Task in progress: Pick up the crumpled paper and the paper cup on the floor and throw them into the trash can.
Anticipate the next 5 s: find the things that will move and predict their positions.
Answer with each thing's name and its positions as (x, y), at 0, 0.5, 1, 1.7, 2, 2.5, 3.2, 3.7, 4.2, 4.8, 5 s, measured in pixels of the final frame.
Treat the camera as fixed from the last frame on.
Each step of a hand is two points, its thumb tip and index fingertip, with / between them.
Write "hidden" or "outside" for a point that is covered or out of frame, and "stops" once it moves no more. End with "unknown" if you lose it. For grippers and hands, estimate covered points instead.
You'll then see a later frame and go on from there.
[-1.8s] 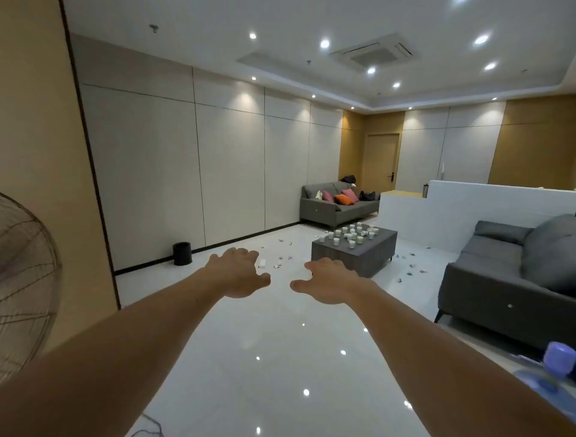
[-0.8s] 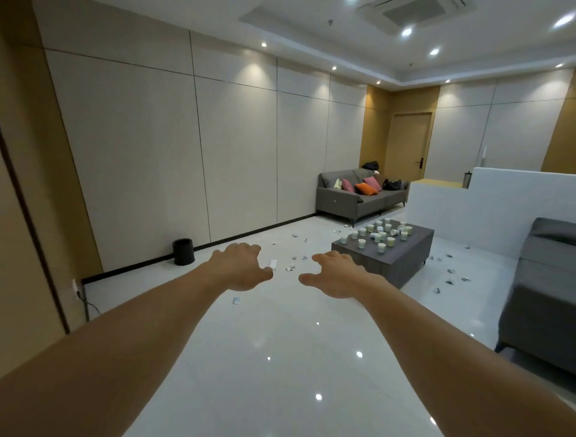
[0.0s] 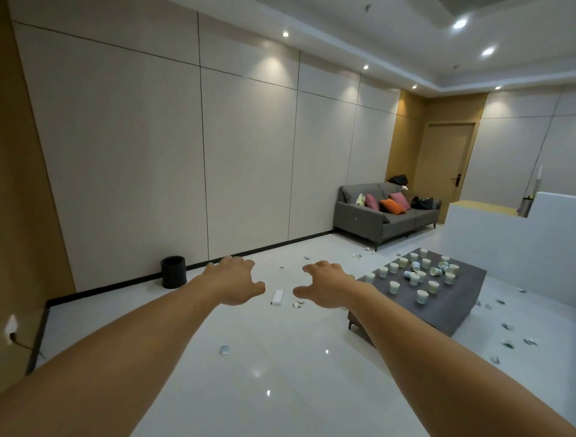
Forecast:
crushed blue and white paper cup: (224, 350) (224, 350) (224, 350) (224, 350) (224, 350) (224, 350) (225, 348) (253, 292) (279, 274) (286, 286) (287, 295)
left hand: (263, 282)/(250, 262) (267, 230)/(259, 220) (263, 214)/(257, 208) (249, 227)/(244, 225) (242, 242)/(235, 242) (226, 293)/(220, 295) (224, 338)/(219, 338) (252, 291)/(256, 290) (278, 274)/(279, 274) (286, 286)/(287, 286) (286, 295)/(287, 294)
right hand: (294, 289)/(303, 266) (283, 237)/(288, 226) (274, 218)/(278, 211) (251, 231)/(254, 228) (247, 246)/(247, 246) (232, 296)/(232, 297) (228, 345)/(227, 348) (254, 294)/(253, 293) (290, 279)/(292, 278) (295, 293)/(296, 292) (295, 303)/(296, 302)

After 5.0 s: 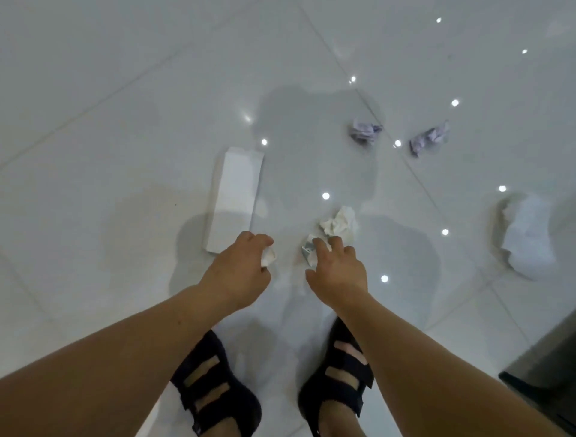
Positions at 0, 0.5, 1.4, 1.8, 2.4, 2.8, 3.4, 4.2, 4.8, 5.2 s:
crushed blue and white paper cup: (268, 256) (242, 248) (219, 262) hidden hidden hidden hidden hidden hidden hidden
crushed green and white paper cup: (311, 250) (294, 261) (292, 269) hidden hidden hidden hidden hidden hidden hidden
left hand: (266, 262)/(271, 234) (241, 255)/(246, 226) (218, 272)/(222, 240) unknown
right hand: (312, 268)/(316, 239) (306, 262)/(308, 265) (287, 280)/(294, 258) unknown

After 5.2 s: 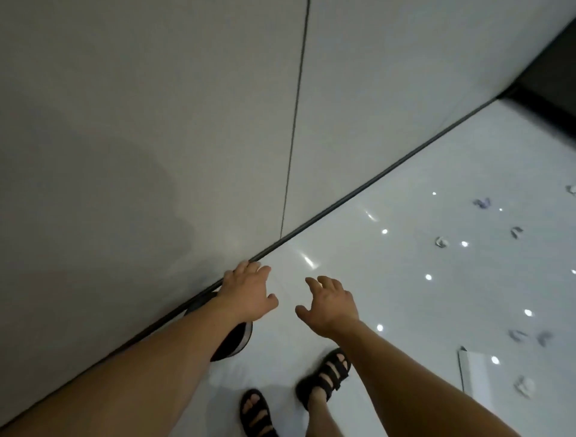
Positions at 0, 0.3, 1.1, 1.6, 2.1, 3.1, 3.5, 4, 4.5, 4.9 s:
long white cardboard box: (475, 378) (475, 378) (475, 378) (475, 378) (475, 378) (510, 357) (501, 358) (556, 324) outside outside
left hand: (275, 291)/(267, 262) (398, 342)/(388, 299) outside outside (532, 360)/(516, 345) (523, 359)/(511, 347) (516, 362)/(502, 350) outside/(558, 317) outside outside
right hand: (297, 302)/(309, 273) (422, 353)/(439, 324) outside outside (518, 385)/(530, 380) (518, 377)/(540, 369) (520, 387)/(516, 383) outside outside outside

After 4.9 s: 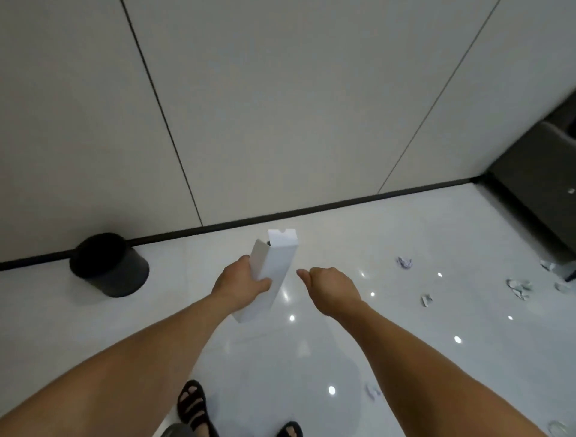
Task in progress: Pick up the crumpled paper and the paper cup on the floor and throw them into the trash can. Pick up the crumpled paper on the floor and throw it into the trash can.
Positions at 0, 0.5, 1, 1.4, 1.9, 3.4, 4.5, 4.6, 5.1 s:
long white cardboard box: (269, 273) (60, 244) outside (19, 198) (85, 234) hidden hidden hidden hidden
crumpled white paper ball: hidden hidden hidden (52, 184) (85, 225) hidden hidden hidden hidden
left hand: (271, 279)/(255, 268) (54, 248)/(39, 241) outside (8, 190)/outside (76, 227)/(72, 233) (190, 262)/(208, 245) (471, 383)/(478, 361) (489, 388)/(490, 363) (467, 369)/(458, 352)
right hand: (299, 268)/(315, 291) (110, 230)/(127, 237) (49, 199)/(50, 198) (56, 188)/(57, 188) (86, 229)/(95, 223) (206, 300)/(234, 297) outside outside (479, 414)/(490, 408)

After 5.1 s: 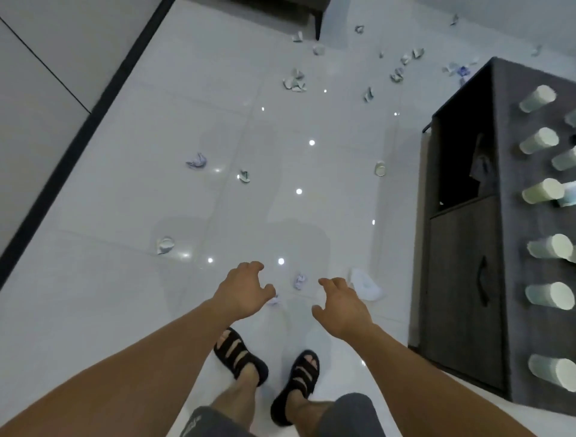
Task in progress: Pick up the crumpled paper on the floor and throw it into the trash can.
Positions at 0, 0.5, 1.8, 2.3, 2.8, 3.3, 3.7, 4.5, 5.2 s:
small crumpled purple paper: (274, 300) (274, 300) (242, 308) (229, 295) (143, 326) outside hidden hidden outside
elongated crumpled purple paper: (300, 281) (300, 281) (269, 299) (257, 281) (165, 303) outside hidden hidden outside
left hand: (273, 284)/(260, 262) (281, 286)/(272, 277) (235, 306)/(239, 307) (231, 291)/(226, 294) (127, 340)/(125, 323) outside unknown
right hand: (315, 304)/(321, 277) (301, 279)/(298, 264) (271, 306)/(269, 296) (258, 283)/(258, 279) (166, 306)/(159, 296) outside unknown

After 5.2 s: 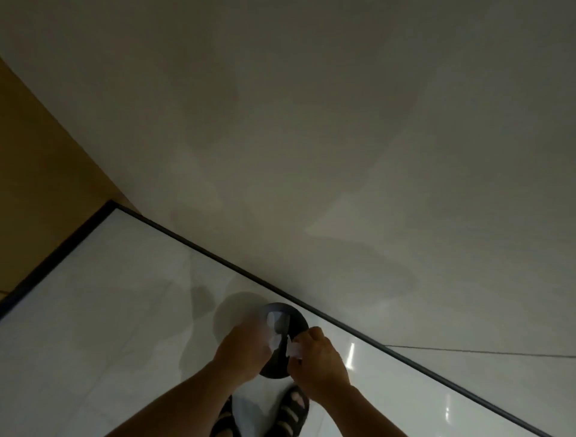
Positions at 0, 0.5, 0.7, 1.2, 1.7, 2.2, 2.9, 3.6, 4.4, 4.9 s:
small crumpled purple paper: (271, 334) (261, 320) (261, 320) hidden hidden hidden hidden hidden hidden hidden
elongated crumpled purple paper: (293, 350) (272, 325) hidden hidden hidden hidden hidden hidden hidden hidden
left hand: (267, 338)/(269, 327) (268, 344)/(263, 320) (264, 338)/(257, 313) (325, 346)/(330, 308) outside unknown
right hand: (294, 351)/(294, 335) (283, 350)/(292, 333) (287, 345)/(296, 327) (353, 370)/(377, 342) outside unknown

